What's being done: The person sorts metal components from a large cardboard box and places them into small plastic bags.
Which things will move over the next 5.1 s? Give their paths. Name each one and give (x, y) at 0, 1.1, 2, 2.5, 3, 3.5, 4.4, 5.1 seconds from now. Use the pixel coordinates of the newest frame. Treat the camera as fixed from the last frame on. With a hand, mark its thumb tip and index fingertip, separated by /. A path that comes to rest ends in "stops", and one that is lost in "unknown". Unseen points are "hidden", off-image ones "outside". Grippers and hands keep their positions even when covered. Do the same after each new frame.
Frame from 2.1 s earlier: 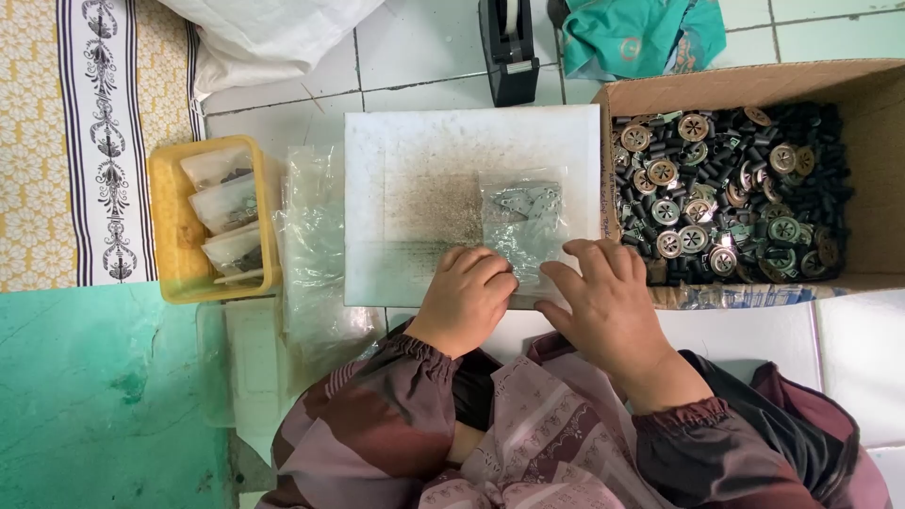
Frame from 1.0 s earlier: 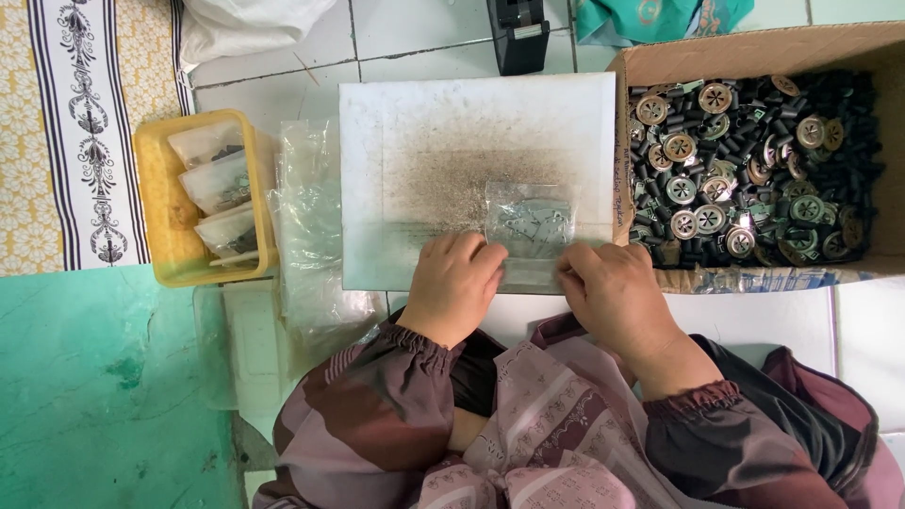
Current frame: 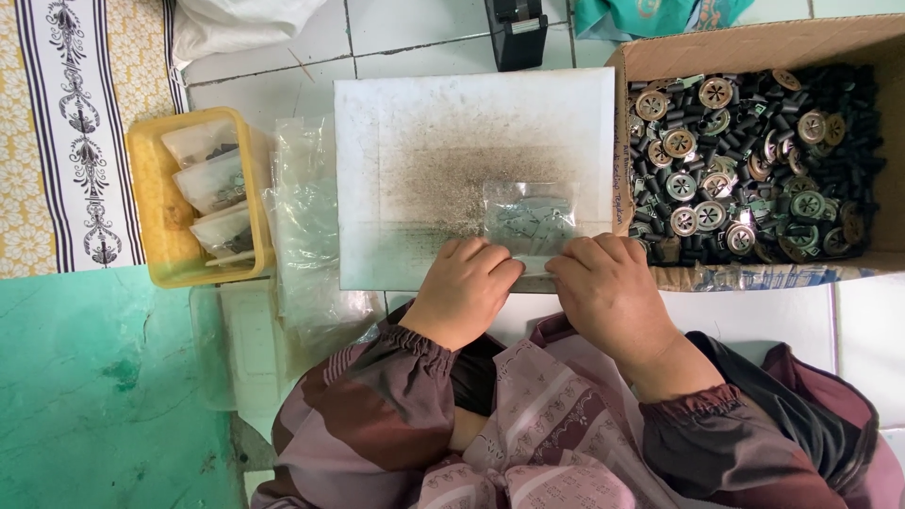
small clear plastic bag of metal parts: (529, 230) (538, 251) (541, 248) (529, 244) (531, 249) (532, 252) (530, 242) (539, 231)
left hand: (507, 275)/(511, 273) (507, 274)/(510, 261) (497, 275)/(514, 268) (496, 275)/(511, 262) (508, 298)/(520, 264) (517, 323)/(524, 270) (505, 315)/(518, 263) (514, 315)/(521, 257)
right hand: (559, 274)/(561, 272) (565, 280)/(566, 278) (569, 263)/(566, 263) (549, 273)/(543, 264) (551, 273)/(543, 261) (530, 317)/(547, 264) (524, 343)/(546, 262) (531, 340)/(551, 257)

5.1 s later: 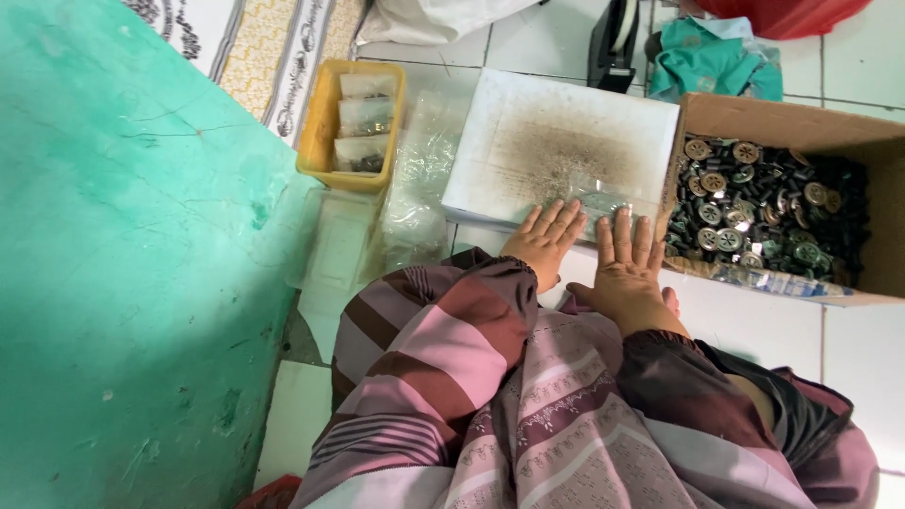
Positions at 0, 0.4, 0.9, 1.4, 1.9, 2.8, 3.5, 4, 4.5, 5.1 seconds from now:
small clear plastic bag of metal parts: (601, 199) (599, 204) (595, 204) (597, 198) (590, 195) (572, 189) (579, 194) (581, 187) (597, 186) (591, 190)
strip of clear tape: hidden hidden hidden hidden hidden (619, 68) (619, 96) (653, 120) (601, 216) (593, 201)
left hand: (560, 271)/(582, 217) (563, 277)/(583, 219) (562, 279)/(583, 220) (561, 257)/(583, 218) (577, 232)/(576, 217) (552, 221)/(560, 217) (554, 225)/(565, 224) (569, 217)/(572, 199) (583, 212)/(579, 207) (580, 207)/(573, 207)
right hand: (571, 292)/(605, 222) (574, 291)/(602, 225) (575, 290)/(602, 225) (585, 278)/(604, 223) (656, 145)/(659, 137) (624, 60)/(624, 69) (617, 105)/(636, 82) (648, 130)/(664, 122) (604, 223)/(615, 215) (603, 213)/(614, 204)

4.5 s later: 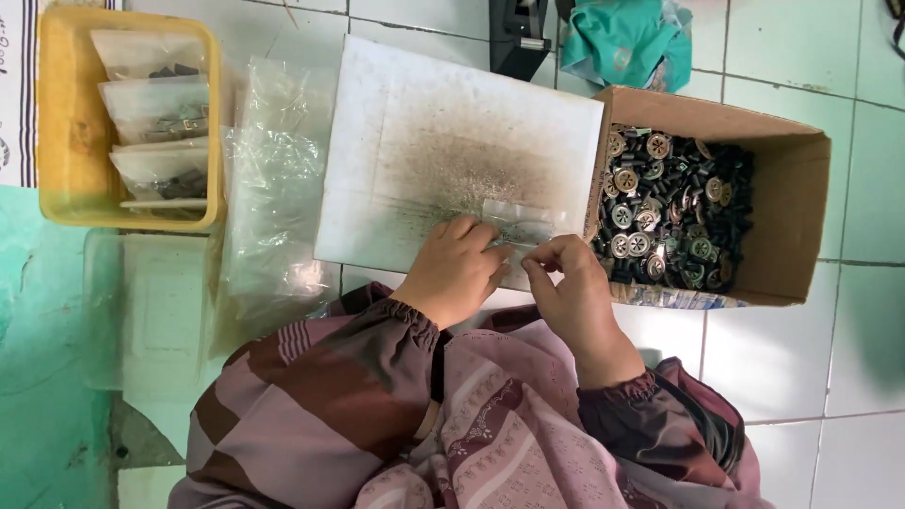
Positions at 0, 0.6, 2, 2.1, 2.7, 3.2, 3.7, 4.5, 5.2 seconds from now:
small clear plastic bag of metal parts: (523, 228) (513, 213) (526, 215) (529, 214) (534, 217) (534, 217) (536, 214) (534, 212) (533, 313)
left hand: (509, 265)/(502, 252) (504, 255)/(495, 251) (492, 259)/(509, 247) (501, 261)/(521, 251) (497, 272)/(526, 249) (497, 270)/(516, 253) (497, 259)/(503, 246) (489, 240)/(497, 236) (476, 291)/(479, 284)
right hand: (529, 265)/(542, 257) (528, 252)/(542, 247) (529, 266)/(531, 236) (526, 275)/(532, 235) (530, 281)/(532, 238) (529, 280)/(531, 239) (528, 277)/(532, 235) (533, 255)/(529, 242) (519, 288)/(520, 288)

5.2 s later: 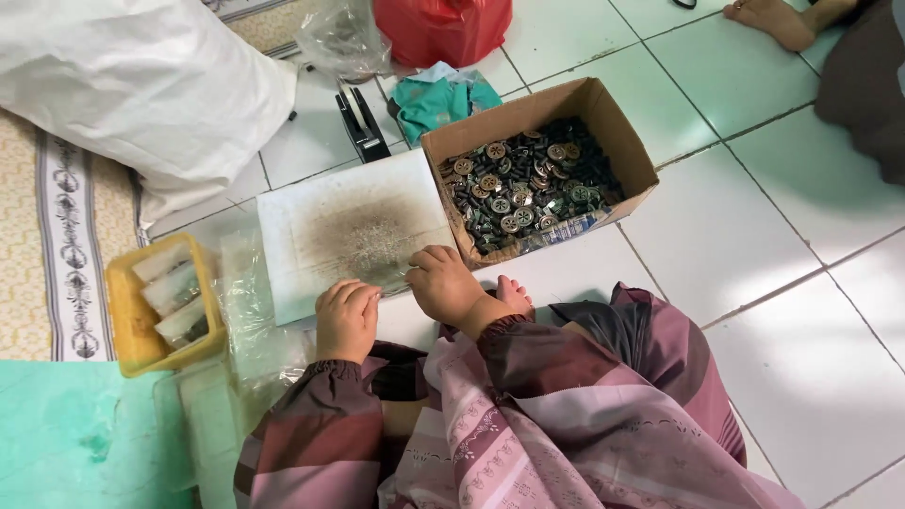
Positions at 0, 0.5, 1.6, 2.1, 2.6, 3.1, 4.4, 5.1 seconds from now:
small clear plastic bag of metal parts: (392, 280) (397, 359) (376, 343) (253, 341) (176, 331) stops
left hand: (374, 294)/(376, 290) (380, 359)/(377, 355) (343, 342)/(346, 339) (195, 350)/(206, 346) (116, 341)/(90, 328) (230, 339)/(220, 326) (463, 239)/(455, 202) (510, 258)/(498, 237)
right hand: (409, 281)/(411, 280) (417, 345)/(410, 336) (412, 345)/(407, 328) (300, 325)/(296, 315) (198, 308)/(185, 300) (256, 332)/(244, 331) (462, 225)/(461, 231) (515, 210)/(511, 212)

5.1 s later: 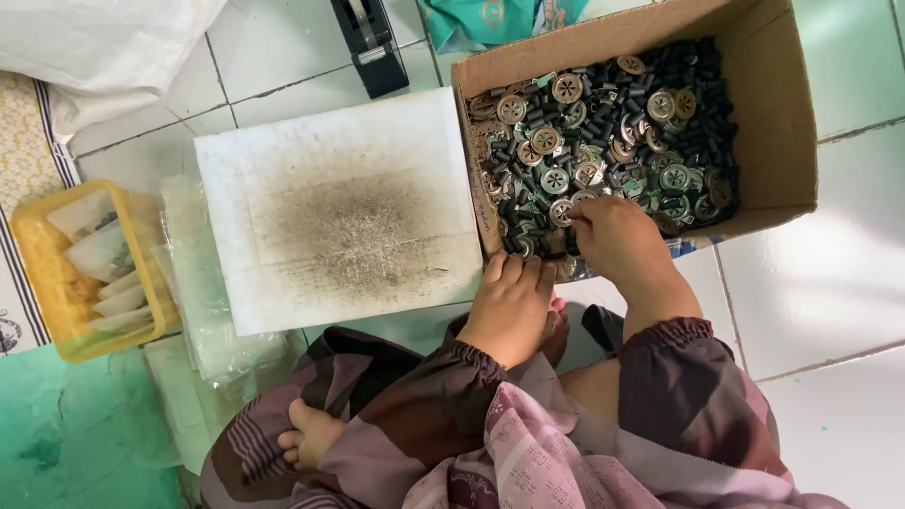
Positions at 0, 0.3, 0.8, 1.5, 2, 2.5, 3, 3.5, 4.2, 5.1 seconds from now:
round slotted metal disc: (554, 180) (554, 180) (554, 180) (544, 181) (503, 202) (444, 232) (402, 230) (409, 224) (401, 226) (401, 226)
left hand: (560, 302)/(550, 266) (557, 308)/(550, 271) (557, 305)/(553, 272) (534, 285)/(530, 253) (517, 260)/(514, 241) (431, 236)/(428, 231) (376, 232)/(378, 232) (398, 237)/(391, 233) (567, 294)/(564, 255) (440, 261)/(436, 247)
right hand: (581, 222)/(574, 217) (577, 250)/(584, 249) (578, 227)/(584, 212) (542, 212)/(541, 190) (551, 214)/(546, 210) (462, 235)/(451, 224) (407, 240)/(404, 239) (410, 245)/(411, 245) (624, 223)/(624, 200) (484, 225)/(480, 207)

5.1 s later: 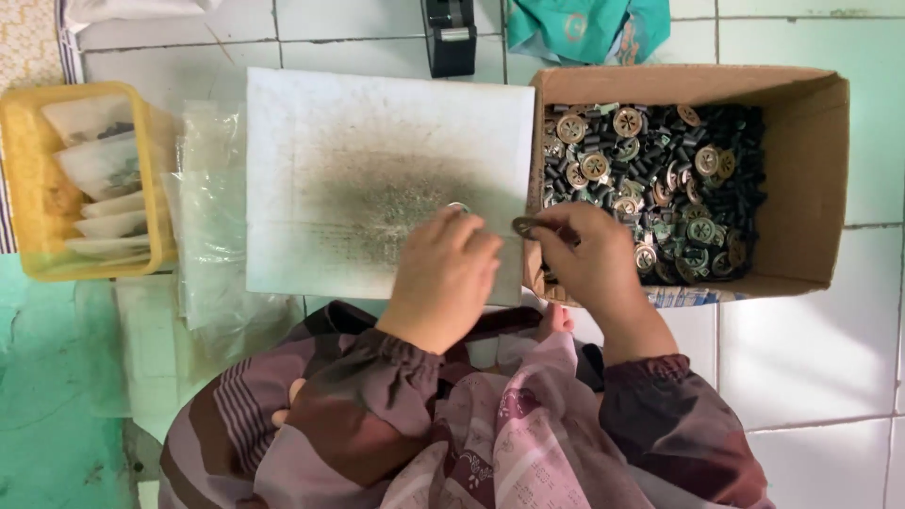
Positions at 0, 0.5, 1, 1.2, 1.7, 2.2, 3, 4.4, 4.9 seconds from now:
round slotted metal disc: (526, 226) (479, 229) (474, 222) stops
round slotted metal disc: hidden hidden hidden hidden hidden hidden (613, 190) (476, 243) (486, 247)
left hand: (494, 260)/(493, 246) (461, 240)/(463, 231) (636, 296)/(634, 265) (651, 281)/(623, 255) (585, 314)/(595, 277) (414, 236)/(424, 207) (490, 252)/(498, 240) (459, 283)/(464, 256) (552, 310)/(561, 283)
right hand: (536, 234)/(538, 216) (489, 223)/(489, 208) (660, 255)/(662, 247) (640, 257)/(649, 249) (637, 244)/(633, 241) (471, 241)/(474, 216) (621, 194)/(619, 181) (481, 239)/(483, 234) (657, 249)/(662, 227)

